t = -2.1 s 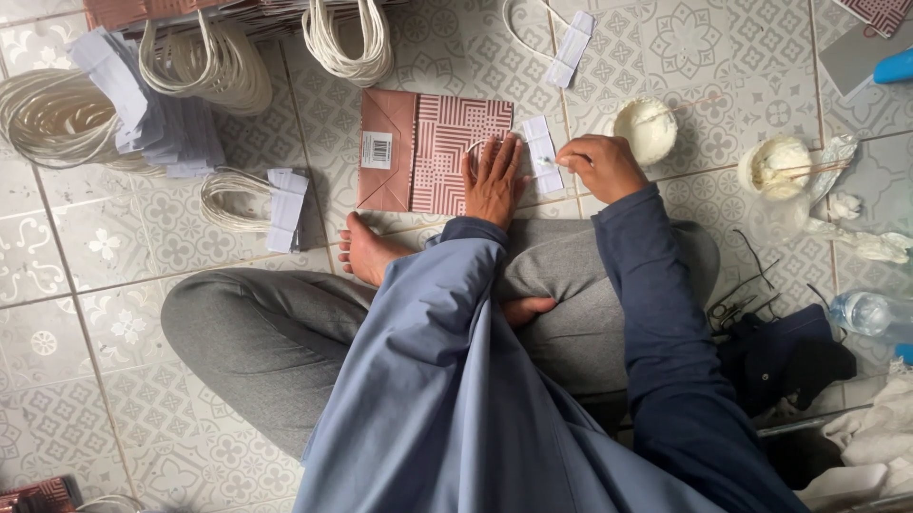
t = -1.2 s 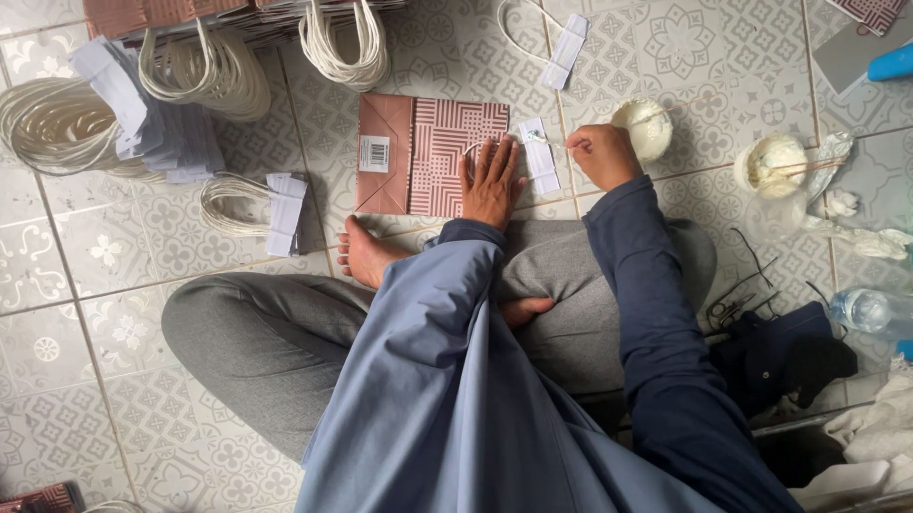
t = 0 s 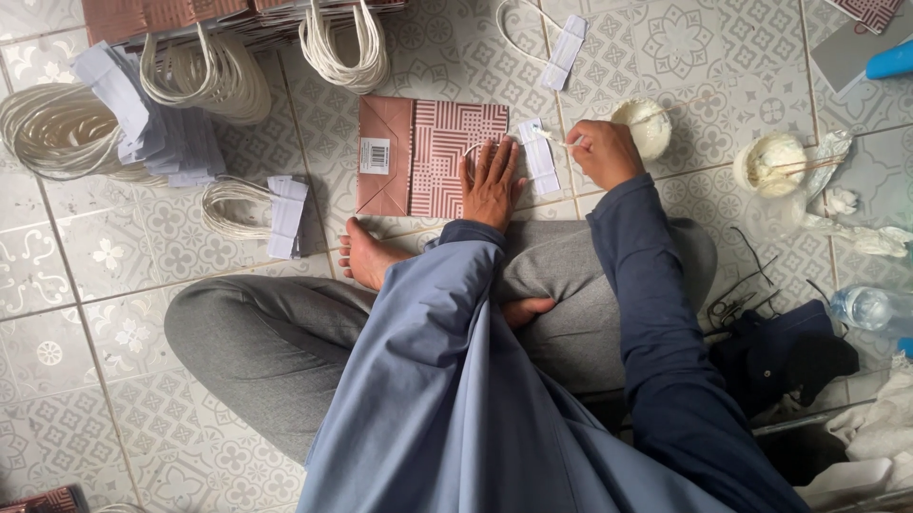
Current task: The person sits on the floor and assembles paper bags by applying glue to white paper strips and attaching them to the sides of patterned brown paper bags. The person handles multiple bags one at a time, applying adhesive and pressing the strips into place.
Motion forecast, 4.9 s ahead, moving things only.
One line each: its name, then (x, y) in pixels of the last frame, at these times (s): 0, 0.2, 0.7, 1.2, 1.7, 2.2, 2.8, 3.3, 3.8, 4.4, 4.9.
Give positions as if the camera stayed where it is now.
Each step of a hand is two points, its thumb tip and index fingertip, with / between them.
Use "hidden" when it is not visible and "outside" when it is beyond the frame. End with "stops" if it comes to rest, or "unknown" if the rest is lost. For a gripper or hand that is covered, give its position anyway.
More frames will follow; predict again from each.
white cord handle with paper strip: (529, 158) (529, 158) (529, 157) (530, 158) (529, 159) (529, 158) (530, 158) (531, 159) (529, 162) (541, 140) (602, 97)
small glue brush: (564, 143) (564, 153) (566, 139) (568, 162) (563, 140) (575, 194) (579, 193) (630, 137) (654, 136) (655, 145) (655, 145)
left hand: (525, 180)/(517, 144) (525, 181)/(517, 145) (525, 180)/(517, 144) (525, 180)/(517, 144) (526, 180)/(517, 144) (526, 180)/(518, 145) (527, 181)/(518, 146) (527, 181)/(518, 145) (526, 190)/(514, 176) (522, 163)/(525, 151) (508, 183)/(468, 141)
right hand: (575, 148)/(568, 143) (578, 156)/(572, 151) (579, 148)/(574, 140) (579, 164)/(582, 145) (578, 143)/(569, 145) (596, 186)/(590, 191) (594, 195)/(589, 175) (623, 144)/(627, 133) (684, 138)/(683, 141) (551, 141)/(546, 139) (621, 107)/(608, 99)

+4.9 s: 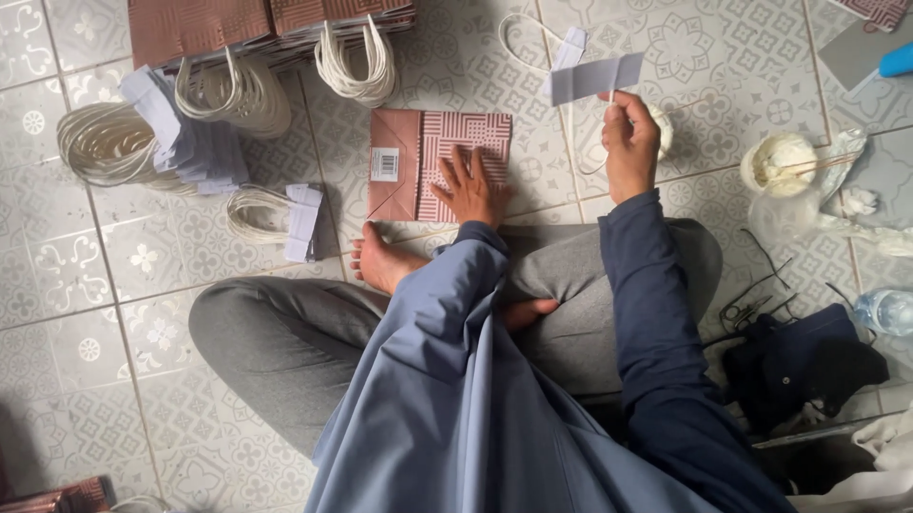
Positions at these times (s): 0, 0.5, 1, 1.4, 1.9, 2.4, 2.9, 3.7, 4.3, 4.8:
white cord handle with paper strip: (595, 97) (585, 105) (538, 134) (512, 153) (521, 185) (507, 170) (511, 179) stops
left hand: (513, 186)/(474, 146) (496, 190)/(485, 170) (479, 179)/(478, 175) (461, 181)/(461, 180) (470, 176)/(467, 176) (471, 178)/(468, 180) (483, 182)/(482, 177) (488, 185)/(486, 185) (489, 188)/(487, 186) (494, 192)/(493, 177)
right hand: (613, 104)/(601, 99) (613, 104)/(609, 97) (527, 131)/(525, 134) (506, 143)/(503, 142) (534, 166)/(530, 161) (518, 147)/(514, 145) (511, 158)/(511, 157) stops

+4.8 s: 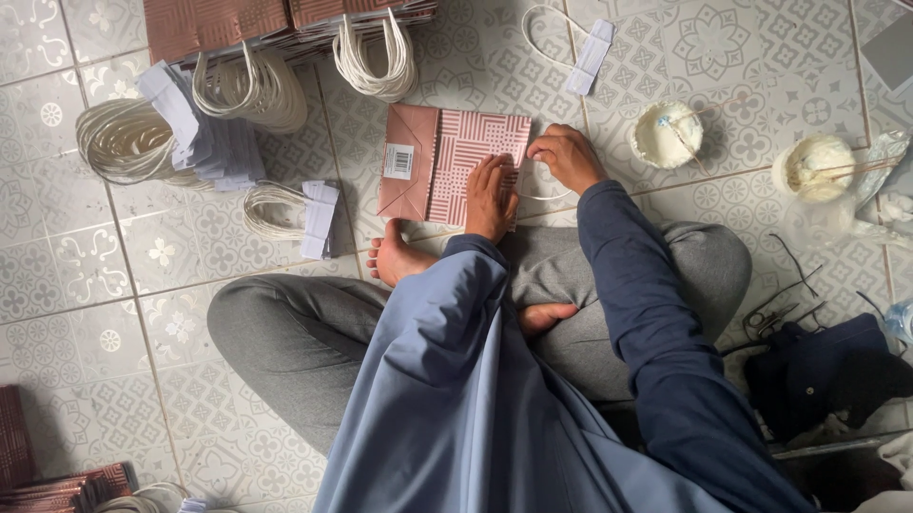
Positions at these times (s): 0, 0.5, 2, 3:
patterned brown paper bag: (452, 167) (453, 166) (445, 168) (404, 162)
white cord handle with paper strip: (534, 177) (536, 177) (536, 180) (503, 198)
white cord handle with paper strip: (575, 51) (575, 51) (575, 51) (550, 35)
left hand: (515, 189)/(514, 173) (520, 171)/(514, 167) (503, 165)/(502, 136) (417, 191)/(357, 203)
right hand: (531, 153)/(529, 156) (532, 153)/(529, 154) (519, 124)/(515, 101) (547, 33)/(555, 11)

